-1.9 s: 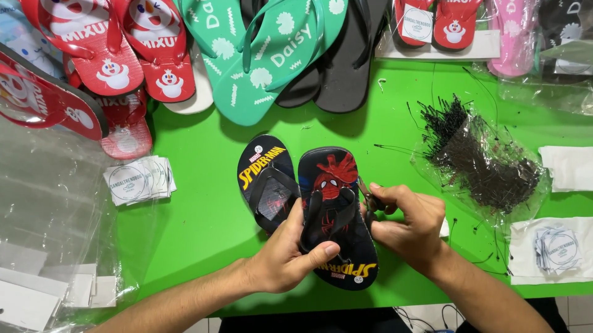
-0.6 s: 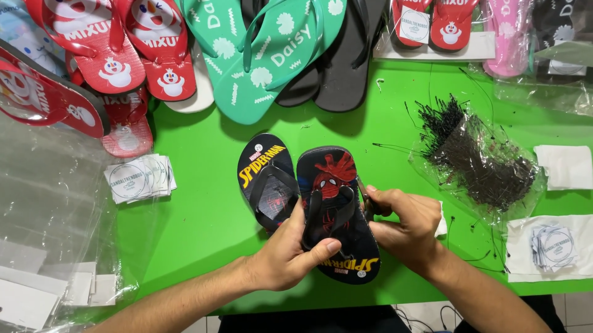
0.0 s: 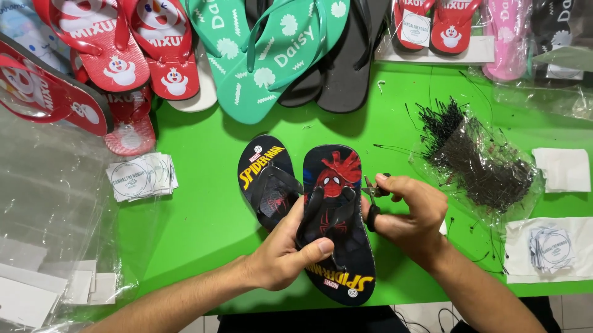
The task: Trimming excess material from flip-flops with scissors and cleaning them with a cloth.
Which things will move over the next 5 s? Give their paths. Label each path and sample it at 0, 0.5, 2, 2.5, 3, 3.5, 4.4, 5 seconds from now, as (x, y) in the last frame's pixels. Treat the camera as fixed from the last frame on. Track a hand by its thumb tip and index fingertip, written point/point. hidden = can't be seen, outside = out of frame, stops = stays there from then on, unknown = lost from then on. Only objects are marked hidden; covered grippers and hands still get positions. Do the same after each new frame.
black Spider-Man flip-flop: (337, 225) (337, 231) (315, 196) (301, 208) (273, 206) (268, 210) (268, 203) (269, 205)
black-handled scissors: (372, 196) (374, 196) (395, 223) (368, 251) (377, 238) (358, 229) (360, 229) (358, 225)
left hand: (329, 241)/(337, 195) (328, 244)/(341, 199) (226, 186)/(318, 161) (338, 256)/(336, 212) (316, 237)/(294, 175) (317, 233)/(316, 190) (312, 224)/(292, 172) (314, 226)/(291, 171)
right hand: (362, 196)/(380, 182) (388, 193)/(383, 187) (365, 224)/(396, 201) (361, 241)/(367, 235) (354, 246)/(375, 215) (343, 242)/(359, 217) (362, 231)/(363, 217) (351, 230)/(363, 212)

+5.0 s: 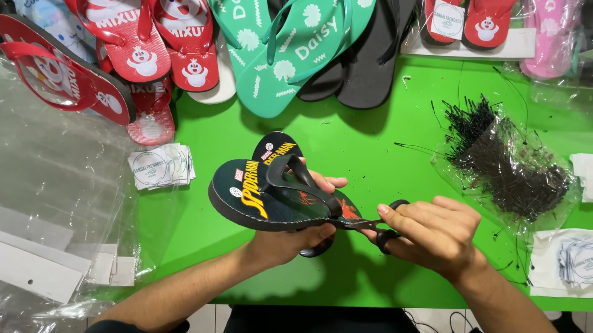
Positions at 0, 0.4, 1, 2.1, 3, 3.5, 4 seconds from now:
left hand: (329, 224)/(309, 167) (329, 219)/(324, 186) (334, 227)/(315, 175) (329, 225)/(310, 170) (331, 218)/(325, 183) (333, 220)/(319, 172) (337, 221)/(329, 185)

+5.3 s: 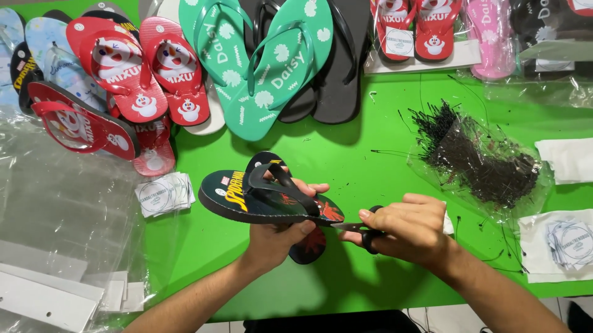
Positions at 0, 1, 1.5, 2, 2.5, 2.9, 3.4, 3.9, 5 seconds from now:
black Spider-Man flip-flop: (270, 201) (271, 204) (277, 206) stops
left hand: (316, 225)/(283, 169) (313, 226)/(283, 172) (322, 233)/(292, 170) (323, 230)/(302, 181) (326, 229)/(304, 178) (324, 231)/(303, 178) (329, 235)/(322, 194) (328, 232)/(317, 189) (327, 231)/(311, 186)

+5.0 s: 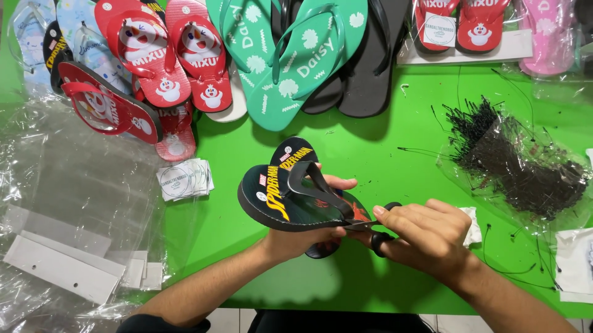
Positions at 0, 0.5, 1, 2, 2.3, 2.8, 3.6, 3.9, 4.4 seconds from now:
black Spider-Man flip-flop: (300, 202) (305, 201) (304, 203) (307, 204) (307, 204) (301, 210) (300, 216) stops
left hand: (346, 230)/(333, 182) (350, 233)/(342, 177) (349, 235)/(344, 182) (349, 235)/(331, 174) (335, 251)/(323, 168) (322, 242)/(340, 186) (321, 243)/(340, 195) (323, 246)/(346, 188) (319, 251)/(348, 202)
right hand: (373, 229)/(378, 214) (375, 238)/(377, 215) (376, 234)/(379, 217) (371, 240)/(372, 218) (374, 241)/(377, 219) (370, 243)/(375, 224) (376, 242)/(375, 216) (377, 237)/(377, 220) (380, 228)/(378, 225)

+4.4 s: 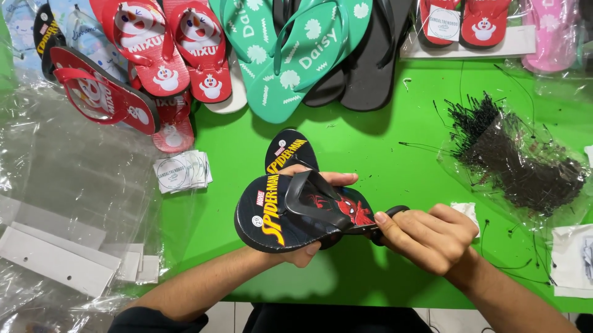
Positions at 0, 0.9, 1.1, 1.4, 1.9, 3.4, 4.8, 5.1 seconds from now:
left hand: (324, 243)/(353, 194) (331, 226)/(353, 206) (326, 238)/(353, 197) (314, 233)/(322, 169) (331, 231)/(353, 195) (329, 244)/(355, 198) (329, 241)/(358, 210) (335, 230)/(360, 215)
right hand: (383, 221)/(381, 218) (379, 232)/(378, 212) (380, 226)/(381, 215) (380, 227)/(377, 214) (380, 226)/(380, 215) (370, 242)/(373, 220) (373, 235)/(375, 214) (374, 238)/(374, 214)

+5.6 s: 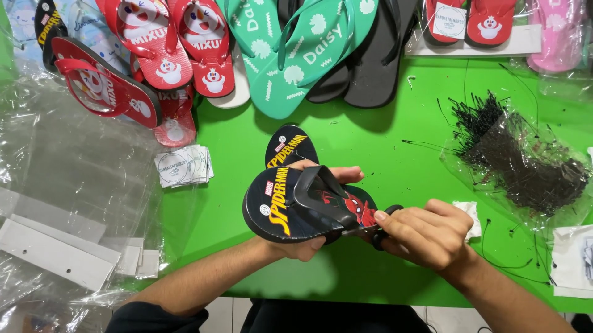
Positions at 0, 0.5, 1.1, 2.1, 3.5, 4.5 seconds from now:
black Spider-Man flip-flop: (309, 203) (313, 209) (310, 214) (315, 210) (352, 210) (356, 202)
black-handled scissors: (375, 228) (376, 228) (377, 230) (376, 228) (418, 184) (420, 188)
left hand: (328, 238)/(352, 188) (332, 229)/(359, 213) (330, 239)/(356, 202) (339, 240)/(362, 199) (303, 209)/(356, 167) (339, 211)/(339, 173)
right hand: (378, 233)/(380, 216) (376, 237)/(377, 212) (382, 233)/(380, 218) (378, 234)/(378, 214) (417, 175)/(428, 164) (391, 202)/(406, 166)

